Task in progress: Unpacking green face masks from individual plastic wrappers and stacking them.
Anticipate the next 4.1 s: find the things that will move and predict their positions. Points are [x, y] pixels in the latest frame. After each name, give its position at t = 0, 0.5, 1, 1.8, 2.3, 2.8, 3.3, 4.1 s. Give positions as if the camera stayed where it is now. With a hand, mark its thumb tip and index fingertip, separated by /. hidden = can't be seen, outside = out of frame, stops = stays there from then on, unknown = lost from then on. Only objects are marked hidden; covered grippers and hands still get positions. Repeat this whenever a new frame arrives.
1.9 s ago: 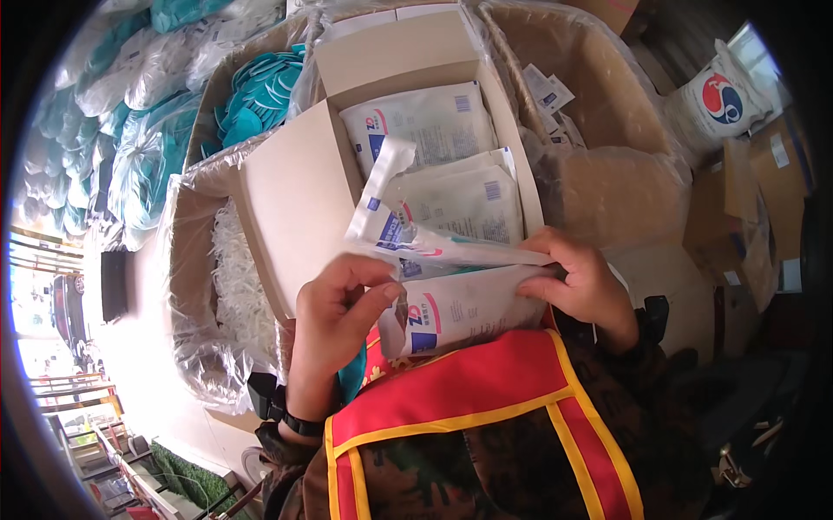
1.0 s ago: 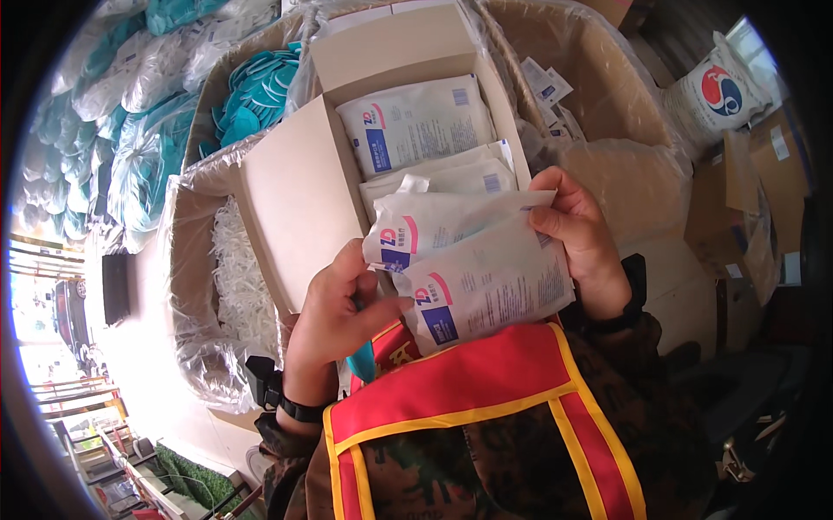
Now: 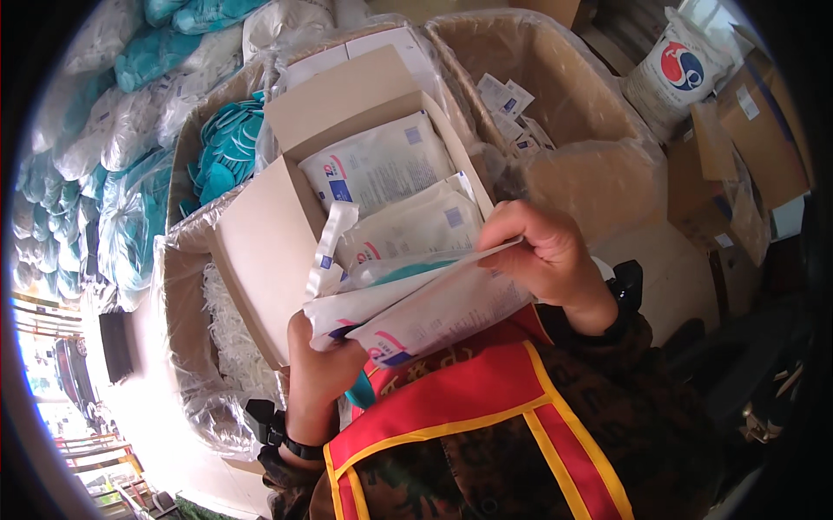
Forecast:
stack of green face masks: [361, 387] [349, 298] [313, 239] [347, 246] [320, 296] [321, 300] [219, 401] [331, 367]
pair of white plastic mask wrappers: [427, 302] [468, 266] [554, 81] [497, 107] stops
pair of white plastic mask wrappers: [414, 227] [414, 227] [414, 227] [414, 227] [414, 227] [414, 227] [414, 227] [400, 282]
left hand: [366, 335]/[373, 296] [349, 305]/[339, 291] [294, 275]/[287, 266] [326, 281]/[339, 279] [229, 244]/[272, 219] [254, 241]/[281, 265] [155, 367]/[167, 385] [327, 295]/[313, 266]
right hand: [481, 265]/[487, 255] [527, 214]/[534, 206] [599, 101]/[594, 97] [435, 234]/[440, 216] [383, 312]/[385, 309] [378, 348]/[370, 329] [400, 273]/[389, 249] [425, 254]/[421, 238]

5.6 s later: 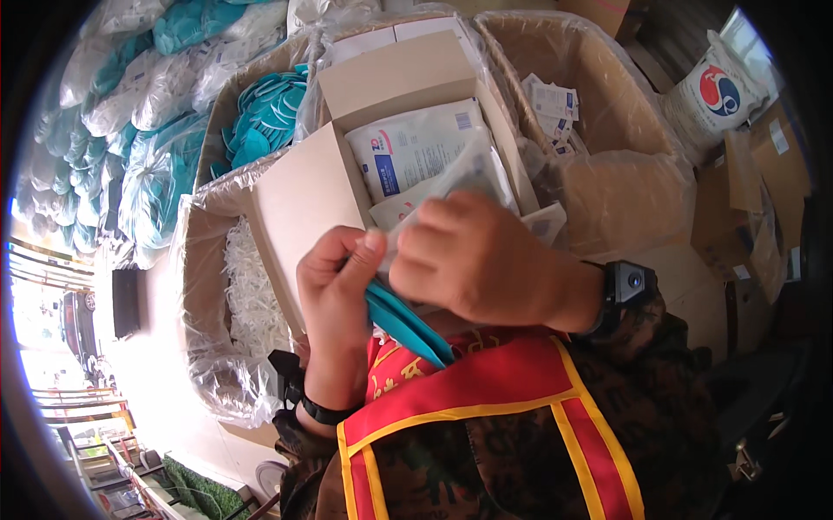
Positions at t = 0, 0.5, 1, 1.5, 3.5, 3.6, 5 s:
stack of green face masks: [406, 325] [374, 321] [405, 330] [344, 297] [336, 227] [332, 227] [347, 304]
pair of white plastic mask wrappers: [475, 188] [432, 238] [501, 228] [464, 287] [574, 113] [583, 94] [547, 105]
left hand: [374, 236]/[378, 248] [367, 237]/[372, 233] [384, 238]/[389, 249] [313, 206]/[322, 218] [313, 251]/[280, 231] [309, 247]/[279, 233] [257, 219]/[291, 199]
right hand: [417, 276]/[425, 270] [451, 323]/[443, 304] [426, 282]/[426, 273] [494, 405]/[474, 392] [620, 140]/[619, 136] [630, 130]/[627, 127] [461, 199]/[470, 191]

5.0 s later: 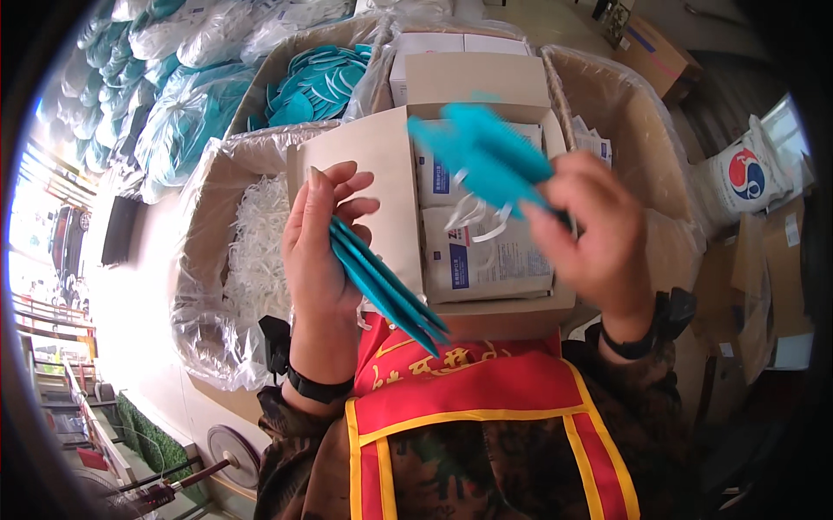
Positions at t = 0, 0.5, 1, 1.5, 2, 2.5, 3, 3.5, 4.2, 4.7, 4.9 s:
stack of green face masks: [387, 286] [392, 296] [247, 321] [363, 323] [417, 319] [431, 319] [411, 287] [402, 303] [386, 297] [427, 329] [412, 304]
white plastic mask wrapper: [488, 256] [488, 256] [488, 256] [479, 265] [484, 260] [556, 244] [494, 239] [447, 206] [501, 220] [479, 265] [518, 226]
left hand: [319, 174]/[356, 165] [328, 207]/[350, 245] [153, 258]/[179, 291] [331, 234]/[326, 241] [439, 247]/[438, 244] [444, 223]/[445, 239] [391, 174]/[398, 195] [391, 191]/[395, 208] [396, 219]/[388, 201] [436, 265]/[449, 231] [395, 217]/[398, 211]
right hand: [535, 213]/[548, 208] [443, 348]/[437, 324] [490, 233]/[489, 218] [493, 246]/[494, 233] [508, 248]/[508, 228] [481, 300]/[483, 292] [544, 281]/[552, 261] [544, 221]/[532, 184] [544, 205]/[538, 192] [528, 244]/[518, 227] [576, 206]/[567, 191]

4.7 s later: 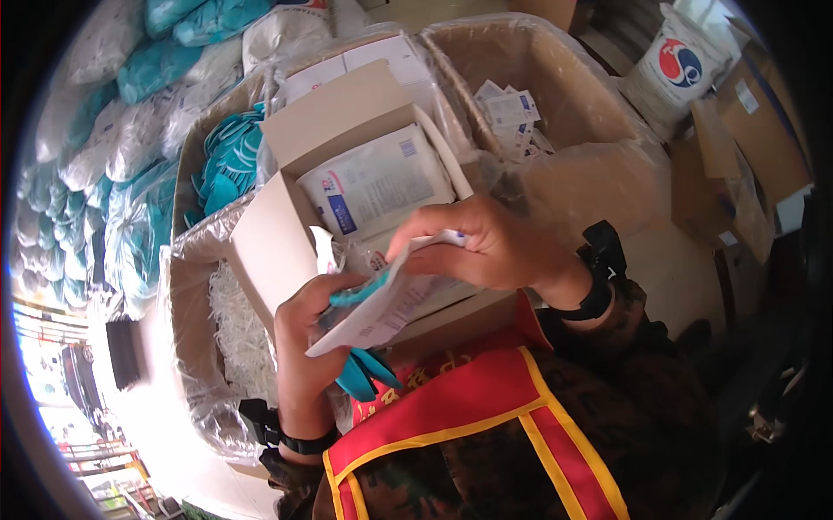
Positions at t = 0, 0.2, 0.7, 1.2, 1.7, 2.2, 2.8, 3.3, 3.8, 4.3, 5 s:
stack of green face masks: [362, 370] [338, 354] [328, 349] [326, 335] [303, 323] [410, 373] [311, 177] [319, 160] [292, 246] [280, 230] [149, 285]
white plastic mask wrapper: [387, 296] [411, 244] [547, 99] [506, 113] stops
left hand: [350, 310]/[347, 276] [293, 285]/[295, 279] [265, 265]/[266, 262] [250, 257]/[262, 233] [221, 248]/[246, 258] [381, 373]/[355, 318] [339, 301]/[327, 267] [281, 311]/[235, 237] [320, 362]/[359, 247] [323, 311]/[350, 247] [165, 325]/[189, 259]
right hand: [415, 263]/[397, 251] [460, 197]/[449, 185] [584, 83]/[598, 69] [384, 259]/[352, 233] [348, 369]/[270, 289] [455, 387]/[412, 313] [412, 232]/[363, 63] [430, 177]/[379, 45] [373, 287]/[287, 181] [392, 298]/[329, 166] [398, 310]/[395, 312]

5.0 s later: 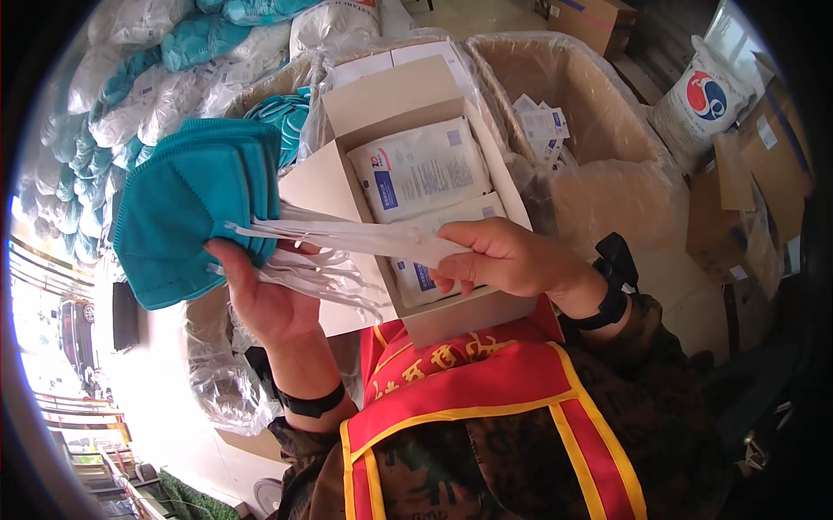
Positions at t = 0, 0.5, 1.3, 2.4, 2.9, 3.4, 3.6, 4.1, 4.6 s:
stack of green face masks: [198, 208] [221, 244] [412, 354] [443, 336] [448, 331] [455, 327] [449, 328] [439, 353] [414, 389]
left hand: [201, 255]/[243, 194] [212, 268]/[265, 271] [383, 333]/[381, 298] [394, 331]/[411, 303] [398, 329]/[415, 301] [401, 325]/[420, 300] [397, 327]/[415, 301] [397, 355]/[405, 312] [381, 401]/[386, 367]
right hand: [437, 271]/[432, 276] [433, 251]/[433, 238] [445, 248]/[441, 239] [450, 269]/[449, 263] [476, 280]/[429, 257] [457, 270]/[441, 256] [467, 266]/[462, 256] [505, 313]/[519, 305] [600, 364]/[613, 347]

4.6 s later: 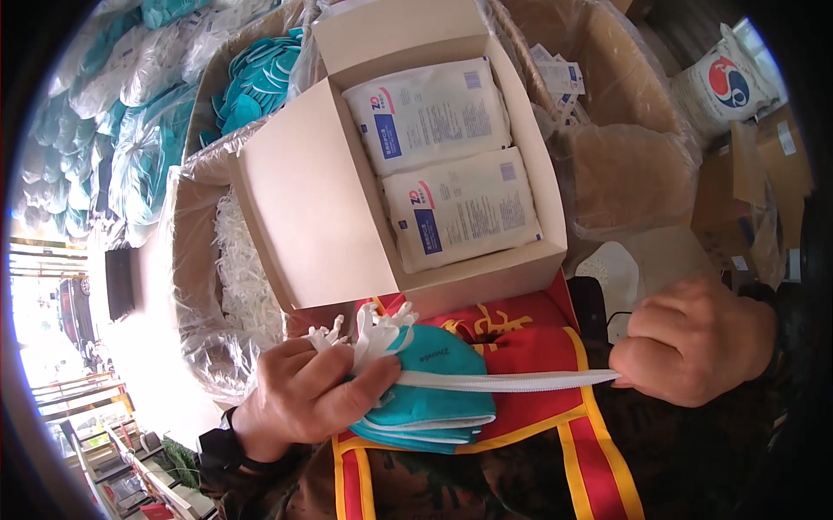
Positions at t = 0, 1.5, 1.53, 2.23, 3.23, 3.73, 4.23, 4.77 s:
stack of green face masks: [423, 387] [442, 354] [442, 354] [451, 355] [440, 352] [421, 370] [321, 327] [403, 325]
left hand: [382, 391]/[390, 358] [387, 346]/[414, 334] [387, 345]/[414, 333] [397, 347]/[424, 333] [386, 346]/[411, 326] [381, 379]/[390, 343] [295, 343]/[285, 318] [365, 341]/[392, 323]
right hand: [629, 371]/[647, 357] [454, 303]/[441, 294] [453, 305]/[444, 299] [443, 287]/[450, 296] [469, 313]/[492, 297] [589, 379]/[601, 353] [707, 235]/[693, 256] [442, 271]/[447, 282]

